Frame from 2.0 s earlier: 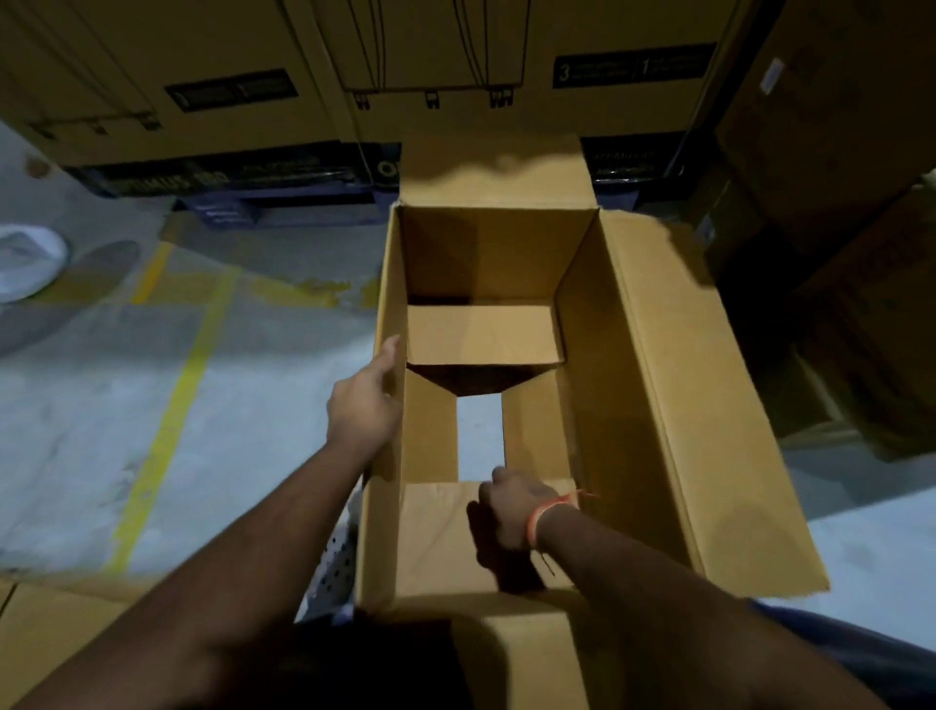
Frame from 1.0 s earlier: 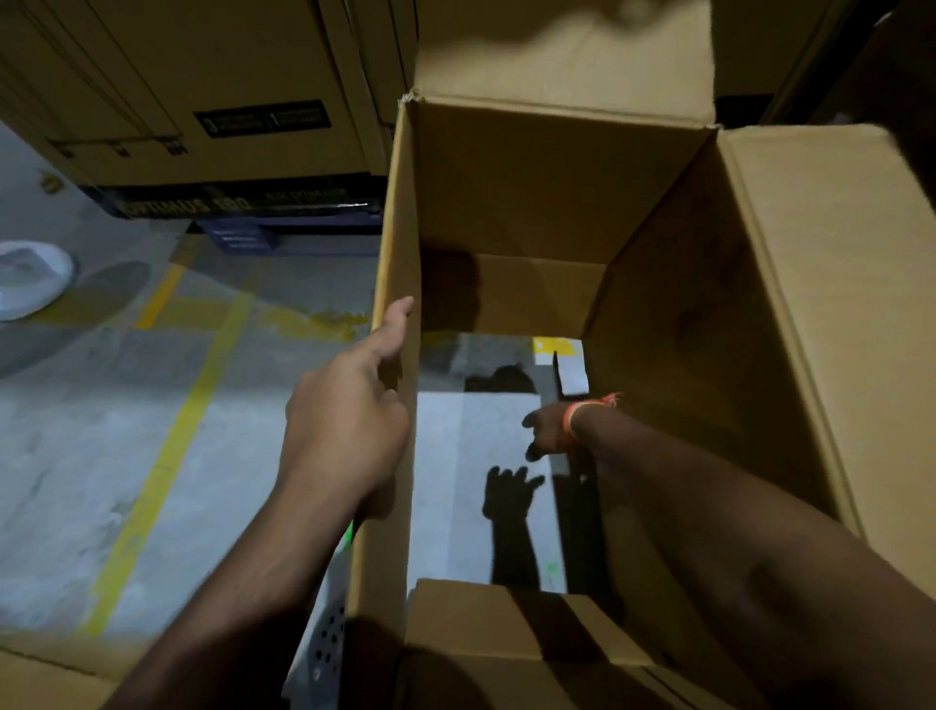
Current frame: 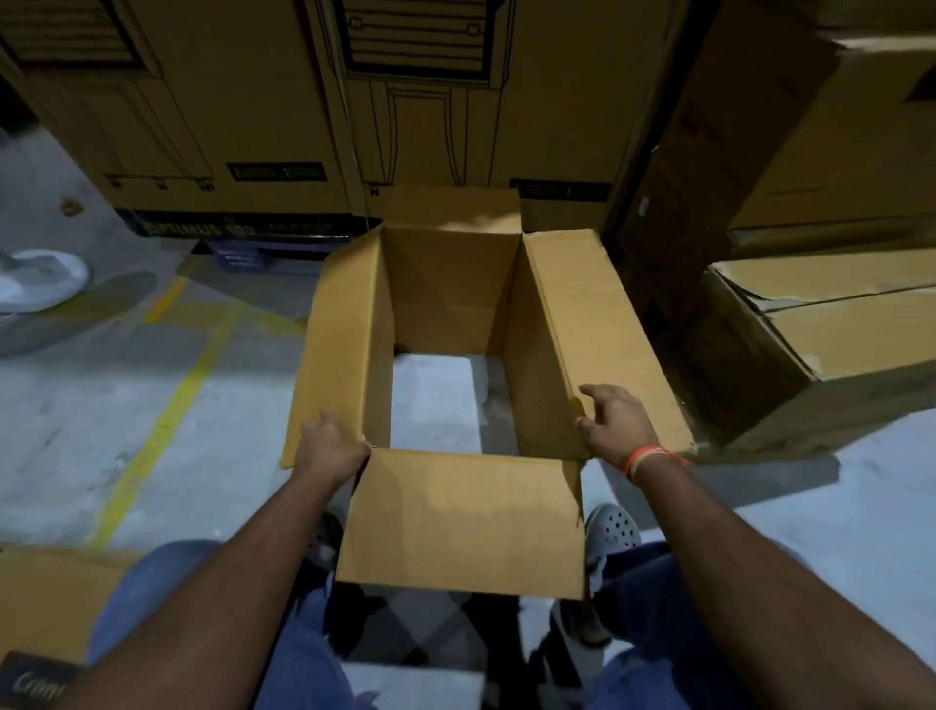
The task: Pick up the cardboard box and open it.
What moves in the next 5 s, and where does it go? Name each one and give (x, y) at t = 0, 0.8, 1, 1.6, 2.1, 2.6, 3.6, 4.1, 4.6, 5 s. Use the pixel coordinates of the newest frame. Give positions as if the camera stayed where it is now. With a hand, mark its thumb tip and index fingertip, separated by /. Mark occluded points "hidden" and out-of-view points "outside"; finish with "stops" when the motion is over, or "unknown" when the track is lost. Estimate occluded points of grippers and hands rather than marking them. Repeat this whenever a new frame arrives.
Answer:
large brown boAt cardboard box: (461, 388) (463, 368) (460, 365) (428, 373) (451, 364) (425, 395) (408, 427) (413, 423) (415, 424) (385, 433)
left hand: (369, 443)/(322, 412) (360, 465)/(342, 433) (355, 430)/(317, 398) (442, 373)/(402, 328) (466, 417)/(484, 389) (419, 446)/(410, 404) (417, 490)/(413, 447) (422, 494)/(416, 449) (419, 428)/(407, 395) (385, 423)/(364, 400)
right hand: (580, 425)/(585, 394) (651, 406)/(691, 386) (644, 399)/(652, 379) (531, 439)/(518, 401) (494, 444)/(471, 431) (435, 461)/(445, 415) (429, 493)/(422, 447) (442, 480)/(437, 438) (511, 421)/(525, 420) (473, 423)/(481, 416)

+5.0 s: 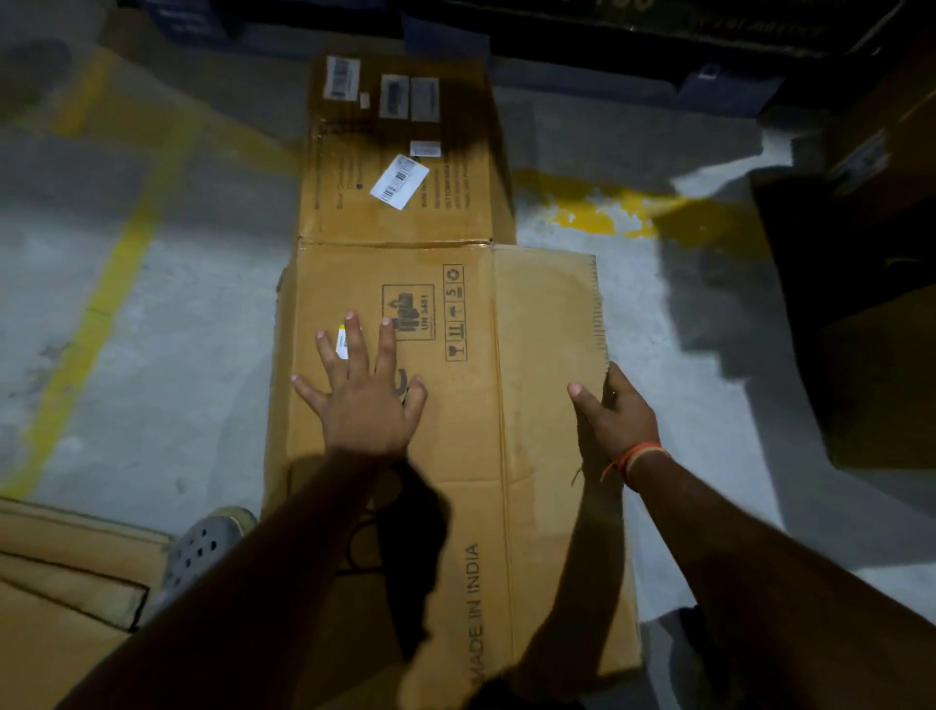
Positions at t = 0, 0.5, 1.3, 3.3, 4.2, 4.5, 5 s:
large brown boAt cardboard box: (417, 388) (429, 381) (382, 380) (508, 397) (509, 386) stops
left hand: (416, 374)/(382, 323) (461, 393)/(410, 329) (442, 403)/(422, 338) (423, 465)/(418, 403) (422, 468)/(418, 403) (426, 468)/(403, 401) (423, 468)/(347, 410)
right hand: (575, 384)/(588, 365) (599, 386)/(624, 372) (543, 396)/(563, 378) (674, 459)/(709, 455) stops

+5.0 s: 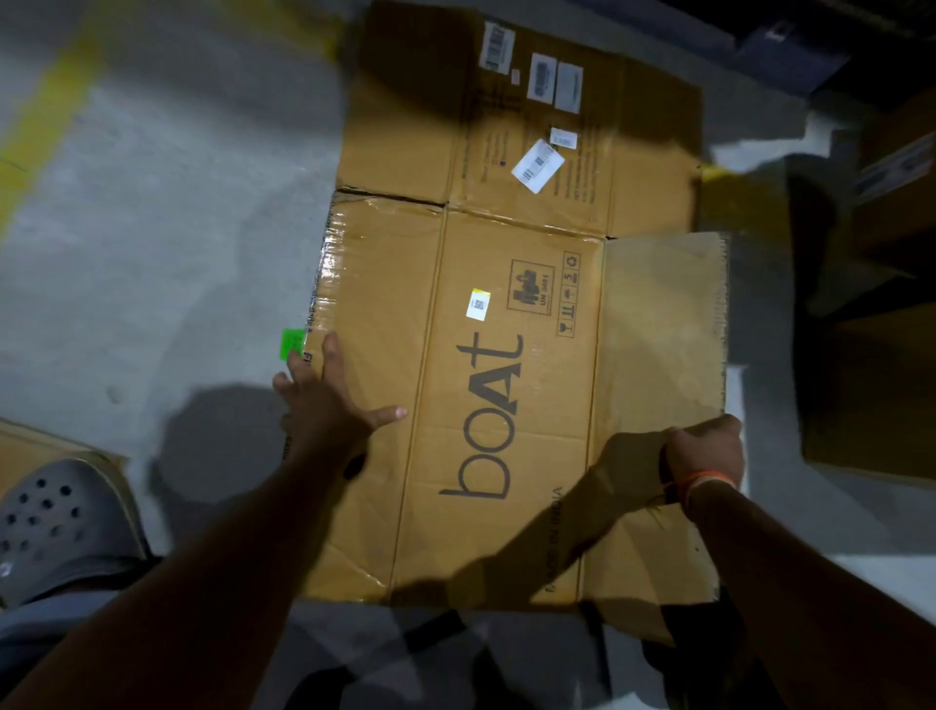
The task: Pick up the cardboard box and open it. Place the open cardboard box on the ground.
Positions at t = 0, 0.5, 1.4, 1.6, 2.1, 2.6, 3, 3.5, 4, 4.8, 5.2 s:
large brown boAt cardboard box: (515, 329) (512, 330) outside outside outside outside stops
left hand: (405, 409)/(325, 334) (368, 384)/(295, 345) outside unknown
right hand: (672, 431)/(705, 427) (673, 434)/(708, 428) (187, 248)/(261, 190) outside outside outside unknown

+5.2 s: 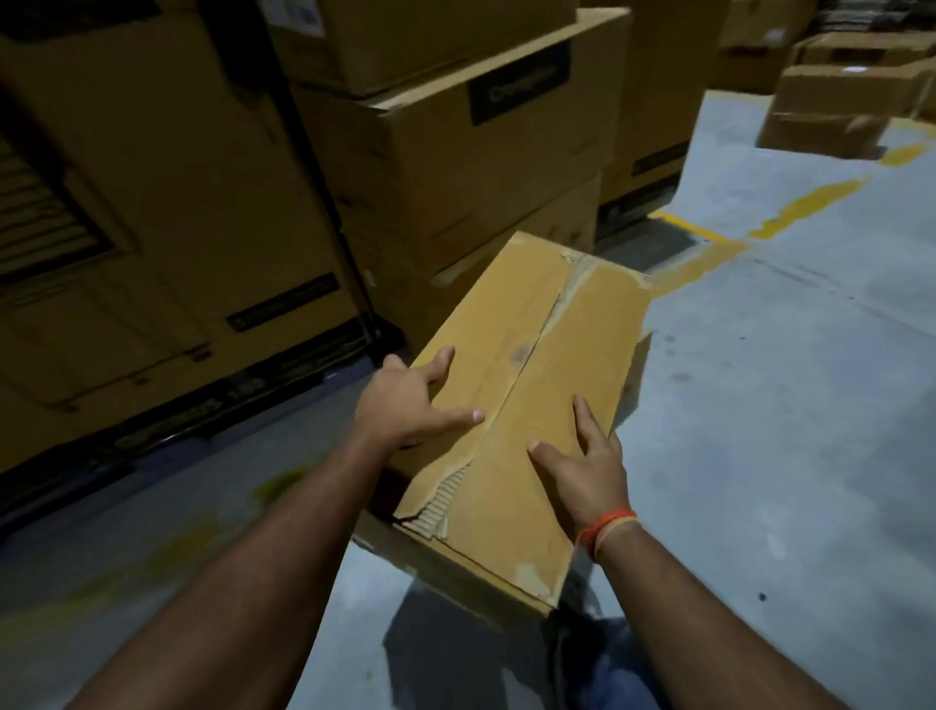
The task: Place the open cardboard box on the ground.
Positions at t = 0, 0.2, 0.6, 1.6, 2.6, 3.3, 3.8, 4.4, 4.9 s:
narrow boAt cardboard box with torn flaps: (505, 410) (453, 474) (282, 564) (277, 637) (262, 605) (295, 602) (307, 597) (330, 595) (297, 603)
left hand: (482, 412)/(446, 343) (407, 516)/(362, 435) (190, 673)/(106, 600) (214, 672)/(143, 649) (197, 588)/(172, 606) (267, 664)/(246, 613) (248, 682)/(215, 638) (276, 646)/(240, 628) (255, 662)/(250, 694)
right hand: (533, 437)/(581, 393) (472, 532)/(519, 457) (279, 650)/(313, 530) (274, 651)/(275, 601) (283, 547)/(318, 531) (260, 662)/(237, 615) (336, 563)/(328, 510) (349, 600)/(350, 546) (322, 612)/(371, 611)

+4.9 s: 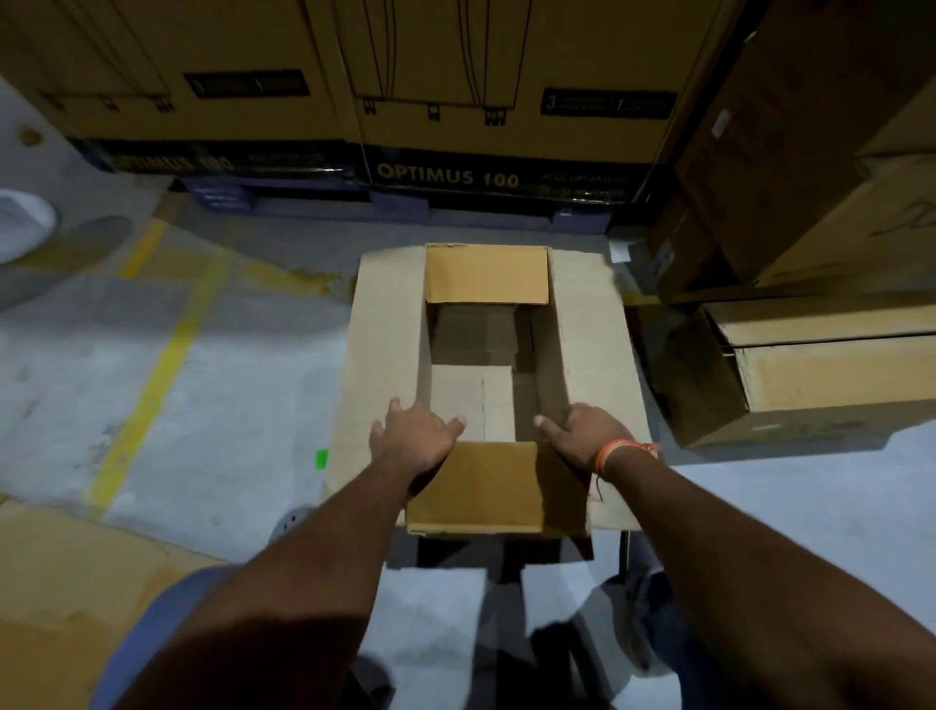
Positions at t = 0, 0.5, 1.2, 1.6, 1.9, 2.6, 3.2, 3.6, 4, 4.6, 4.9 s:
narrow boAt cardboard box with torn flaps: (490, 395) (490, 428) (487, 411) (489, 404) (488, 405) (487, 396) (489, 395) (491, 381) (523, 356) (526, 348) (526, 333)
left hand: (463, 420)/(439, 438) (488, 577)/(489, 496) (503, 475)/(498, 460) (467, 338)/(494, 352) (459, 279)/(469, 299) (445, 295)/(453, 240) (415, 451)/(432, 398) (397, 413)/(410, 355) (395, 382)/(409, 309) (387, 368)/(407, 290) (382, 353)/(404, 273)
right hand: (536, 421)/(566, 447) (540, 572)/(520, 476) (497, 511)/(510, 446) (549, 340)/(518, 343) (555, 280)/(534, 301) (533, 306)/(524, 243) (565, 450)/(558, 411) (511, 467)/(494, 443) (471, 507)/(469, 461) (498, 346)/(504, 294) (486, 338)/(493, 288)

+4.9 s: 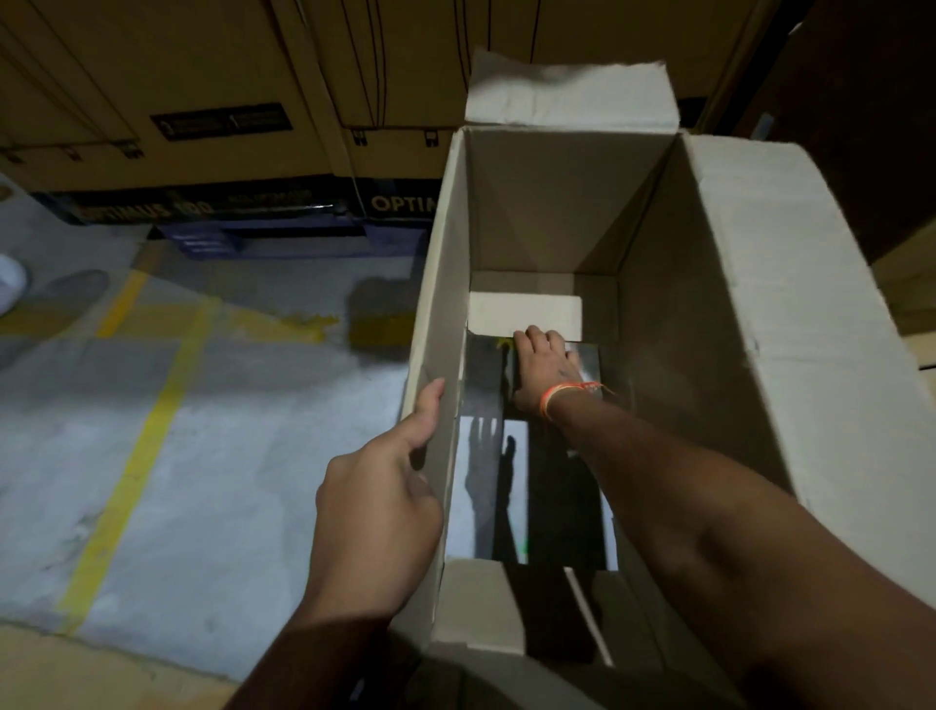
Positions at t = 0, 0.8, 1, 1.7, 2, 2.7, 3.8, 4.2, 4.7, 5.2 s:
narrow boAt cardboard box with torn flaps: (578, 403) (582, 385) (583, 401) (534, 435) (532, 453) (574, 517) (592, 515) (579, 501) (559, 458) (560, 459)
left hand: (403, 470)/(427, 360) (411, 433)/(435, 326) (425, 417)/(447, 317) (435, 478)/(364, 447) (460, 648)/(435, 677) (564, 511)/(519, 488) (415, 585)/(400, 541) (519, 544)/(512, 485) (539, 513)/(531, 460) (523, 494)/(510, 467)
right hand: (516, 395)/(519, 333) (538, 383)/(538, 350) (532, 406)/(531, 378) (680, 503)/(696, 435) (723, 498)/(768, 483) (616, 686)/(633, 687) (545, 583)/(543, 502) (586, 541)/(591, 478) (567, 510)/(571, 458) (575, 509)/(578, 460)

